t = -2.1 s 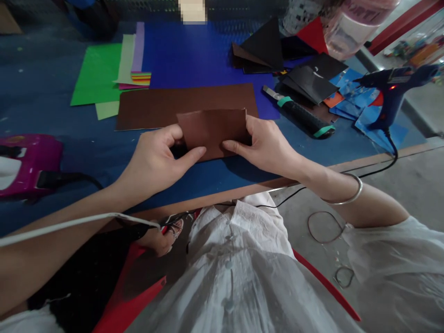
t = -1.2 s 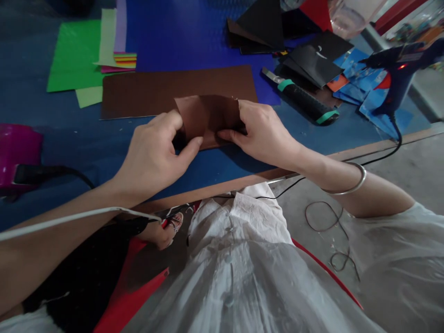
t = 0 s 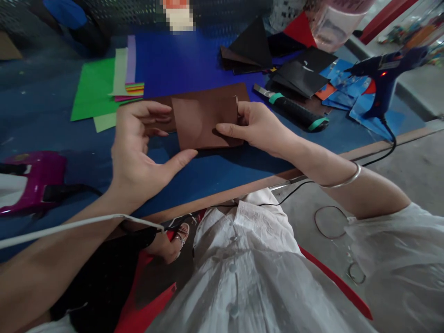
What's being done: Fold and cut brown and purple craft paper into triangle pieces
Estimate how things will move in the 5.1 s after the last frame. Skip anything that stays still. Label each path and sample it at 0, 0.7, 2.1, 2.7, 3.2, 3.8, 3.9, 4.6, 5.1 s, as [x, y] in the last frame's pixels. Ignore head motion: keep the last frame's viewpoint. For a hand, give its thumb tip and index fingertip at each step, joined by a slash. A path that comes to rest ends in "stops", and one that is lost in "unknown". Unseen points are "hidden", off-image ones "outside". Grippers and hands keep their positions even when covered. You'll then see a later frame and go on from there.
small folded brown paper: [206, 122] [183, 88] [169, 126] stops
left hand: [201, 153]/[171, 111] [149, 80]/[152, 79] [140, 102]/[138, 94] [145, 105]/[144, 100] [144, 104]/[144, 98] [142, 104]/[144, 104] [141, 104]/[144, 104] [138, 102]/[140, 113] [128, 87]/[132, 105]
right hand: [203, 131]/[219, 127] [195, 29]/[207, 77] [180, 107]/[181, 105] [182, 107]/[182, 107] [185, 107]/[183, 106] [184, 108]/[184, 110] stops

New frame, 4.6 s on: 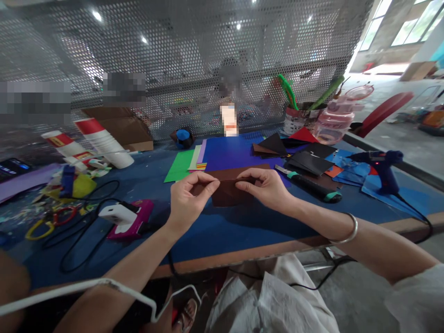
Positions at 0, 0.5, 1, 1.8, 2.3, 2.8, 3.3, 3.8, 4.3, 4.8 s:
small folded brown paper: [228, 191] [228, 192] [231, 199] [229, 202] [229, 205] [227, 201] [228, 200] [223, 196] [226, 199] [229, 209]
left hand: [217, 181]/[215, 185] [216, 176]/[212, 181] [231, 192]/[231, 189] [228, 191]/[227, 196] [227, 193]/[225, 201] [223, 189]/[223, 195] [223, 189]/[222, 196] [218, 183]/[215, 188] [222, 187]/[220, 193] [228, 193]/[226, 204]
right hand: [235, 183]/[235, 185] [235, 182]/[235, 183] [232, 192]/[231, 192] [233, 190]/[233, 192] [232, 191]/[234, 195] [229, 189]/[238, 190] [230, 188]/[237, 190] [233, 182]/[240, 184] [235, 183]/[243, 186] [232, 193]/[236, 198]

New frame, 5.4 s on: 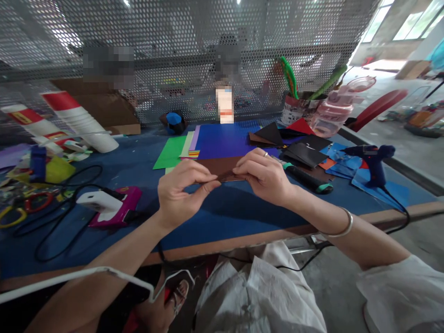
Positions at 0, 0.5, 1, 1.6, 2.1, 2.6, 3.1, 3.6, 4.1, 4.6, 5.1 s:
small folded brown paper: [225, 172] [236, 192] [225, 198] [231, 195] [236, 193] [236, 197] [241, 200] [247, 198] [246, 200] [246, 200] [250, 200]
black and green utility knife: [304, 178] [304, 178] [304, 178] [304, 178] [304, 178] [304, 178] [304, 178] [293, 166] [299, 186] [306, 229] [307, 226]
left hand: [218, 179]/[216, 184] [247, 215]/[242, 212] [248, 227]/[236, 223] [244, 228]/[236, 225] [245, 229]/[237, 226] [236, 213]/[236, 216] [247, 203]/[239, 208] [241, 200]/[253, 200] [244, 204]/[257, 196] [246, 204]/[258, 196] [248, 202]/[258, 185]
right hand: [239, 170]/[233, 178] [254, 191]/[251, 197] [228, 180]/[224, 181] [240, 170]/[236, 169] [250, 166]/[246, 164] [229, 180]/[231, 179] [236, 178]/[237, 176] [276, 158]/[281, 159] [290, 195]/[298, 181] [298, 237]/[305, 240] [297, 237]/[301, 235]

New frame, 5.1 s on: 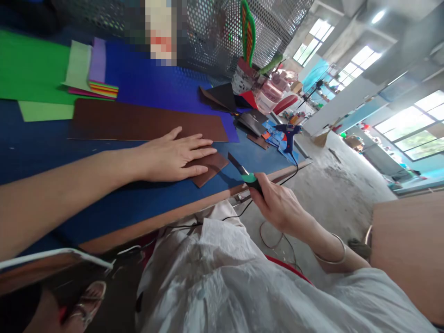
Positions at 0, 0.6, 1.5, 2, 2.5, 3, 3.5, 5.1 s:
small folded brown paper: [207, 166] [202, 177] [202, 177] [203, 177] stops
black and green utility knife: [255, 182] [251, 190] [252, 188] [252, 190] [248, 197] [251, 195] [247, 201] [243, 207]
left hand: [207, 167]/[215, 151] [206, 179]/[216, 162] stops
right hand: [250, 190]/[252, 188] [250, 198]/[251, 200] [249, 194]/[253, 197] [248, 198]/[253, 198] [245, 203]/[250, 202] [249, 203]/[251, 203] [245, 209]/[247, 208] [241, 214]/[243, 213]

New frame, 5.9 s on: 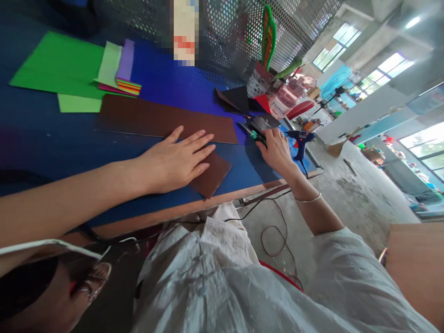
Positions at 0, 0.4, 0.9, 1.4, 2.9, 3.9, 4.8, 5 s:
small folded brown paper: [209, 172] [208, 163] [204, 168] [202, 168] [203, 161] [205, 159] [196, 164] [195, 164]
right hand: [259, 144]/[261, 136] [222, 181]/[227, 179] [223, 175]/[234, 171] [231, 167]/[237, 166] [214, 164]/[213, 159] stops

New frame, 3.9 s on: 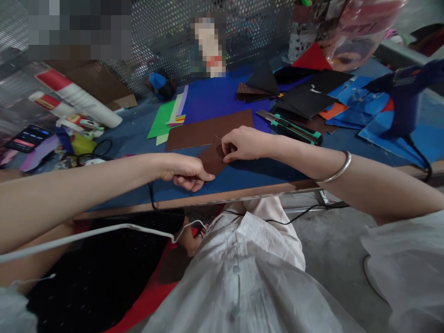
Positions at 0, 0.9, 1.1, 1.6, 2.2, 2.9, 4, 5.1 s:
small folded brown paper: [212, 159] [207, 164] [207, 164] [207, 164] [209, 163] [211, 173] [213, 179] [216, 181]
black and green utility knife: [291, 128] [291, 128] [291, 128] [291, 128] [286, 123] [275, 166] [274, 191] [277, 203]
left hand: [222, 182]/[192, 191] [207, 186]/[178, 202] [205, 193]/[177, 204] [192, 190]/[167, 208] [212, 153]/[217, 147] [213, 162]/[216, 139] [217, 176]/[238, 171] [219, 178]/[239, 169]
right hand: [226, 161]/[225, 156] [226, 163]/[226, 157] [225, 163]/[226, 157] [226, 163]/[227, 157] [275, 121]/[282, 117] [272, 177]/[270, 164] [272, 202]/[259, 176] [273, 213]/[258, 188]

